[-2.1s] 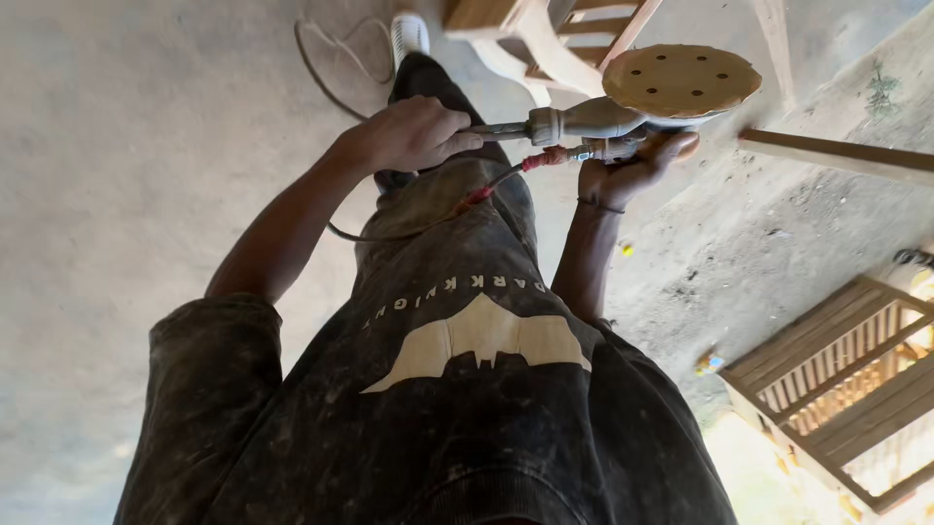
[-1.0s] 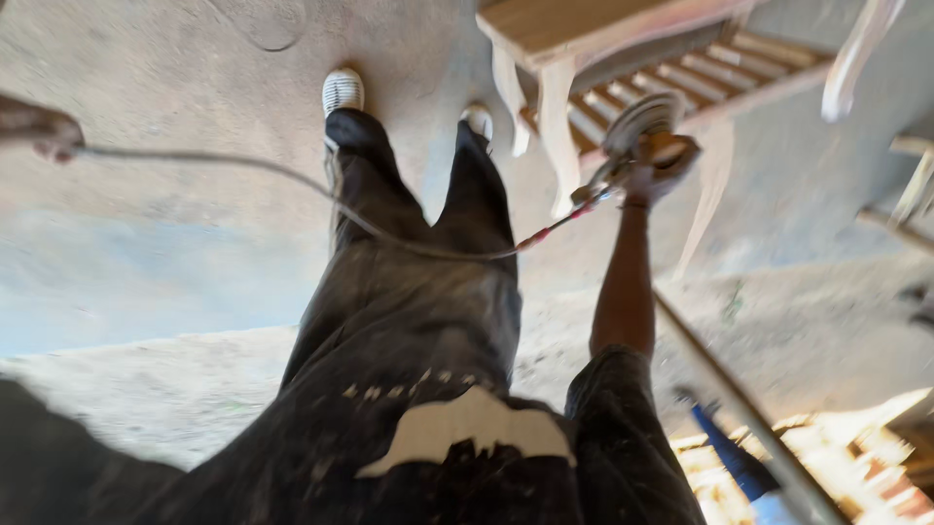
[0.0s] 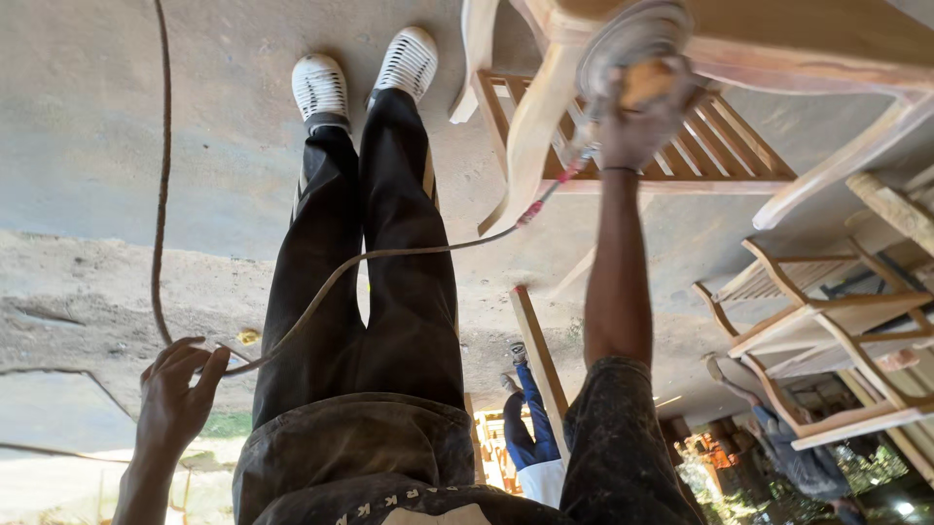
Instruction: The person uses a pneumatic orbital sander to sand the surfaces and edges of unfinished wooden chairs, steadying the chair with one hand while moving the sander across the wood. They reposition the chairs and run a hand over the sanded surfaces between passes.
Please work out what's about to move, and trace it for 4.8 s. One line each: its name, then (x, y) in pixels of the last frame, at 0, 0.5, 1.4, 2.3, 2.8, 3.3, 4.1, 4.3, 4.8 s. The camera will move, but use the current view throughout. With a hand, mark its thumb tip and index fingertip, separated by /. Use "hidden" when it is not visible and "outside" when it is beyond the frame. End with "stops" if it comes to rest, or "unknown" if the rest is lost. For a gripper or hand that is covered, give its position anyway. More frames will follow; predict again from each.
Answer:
orbital sander with orange top: (638, 70) (601, 76) (861, 90) (688, 66) hidden hidden (643, 8) outside outside
dark air hose with red tape: (241, 369) (243, 315) (514, 88) (541, 57) (539, 59) (550, 63) (535, 65) (569, 50) (556, 64)
left hand: (224, 352)/(219, 358) (218, 331)/(218, 349) (453, 88)/(443, 107) (479, 63)/(475, 89) (468, 70)/(458, 81) (484, 70)/(471, 74) (507, 54)/(501, 71) (517, 53)/(513, 72) (523, 52)/(516, 67)
right hand: (615, 60)/(680, 44) (580, 52)/(664, 27) (874, 61)/(929, 64) (679, 40)/(713, 51) unknown

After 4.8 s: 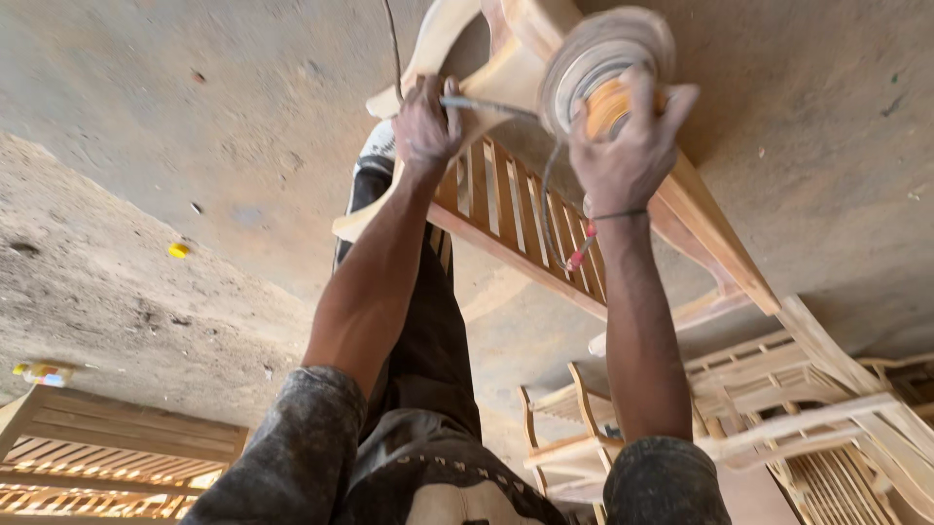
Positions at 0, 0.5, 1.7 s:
orbital sander with orange top: (607, 88) (614, 147) (676, 177)
dark air hose with red tape: (482, 104) (484, 110) (495, 128)
right hand: (585, 99)/(627, 67) (601, 143)/(653, 120) (689, 158)/(727, 149)

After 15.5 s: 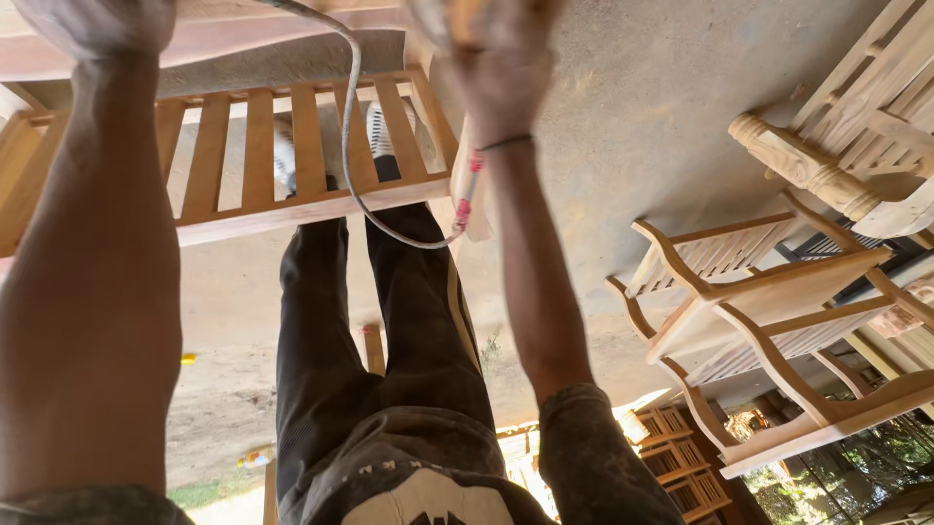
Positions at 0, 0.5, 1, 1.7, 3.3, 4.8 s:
orbital sander with orange top: (467, 17) outside outside outside outside outside
dark air hose with red tape: hidden hidden outside (316, 57) hidden (346, 38)
right hand: (437, 10)/outside outside outside outside outside outside

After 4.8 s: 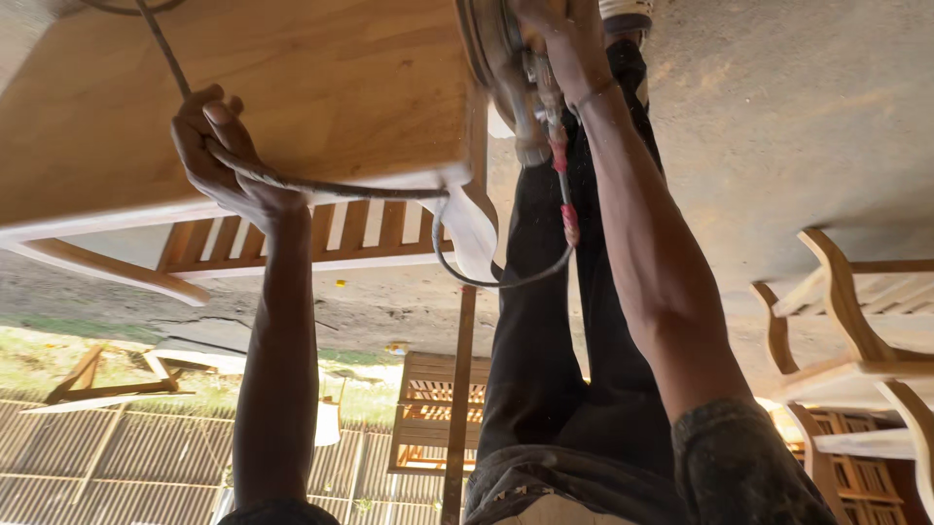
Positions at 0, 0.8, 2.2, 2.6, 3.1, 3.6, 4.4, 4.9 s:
orbital sander with orange top: (506, 44) outside outside outside outside (480, 73) (493, 45) (492, 103)
dark air hose with red tape: (321, 187) (255, 286) (258, 291) (280, 266) (171, 103) (280, 267) (289, 230) (284, 200)
left hand: (188, 109)/(216, 96) (176, 151)/(200, 153) (168, 158)/(189, 158) (186, 152)/(213, 143) (170, 160)/(196, 164) (176, 147)/(215, 161) (201, 124)/(203, 136) (215, 116)/(224, 138)
right hand: (501, 16)/outside outside outside outside outside (485, 78)/(493, 28) (492, 47)/(516, 10) (498, 119)/(516, 62)

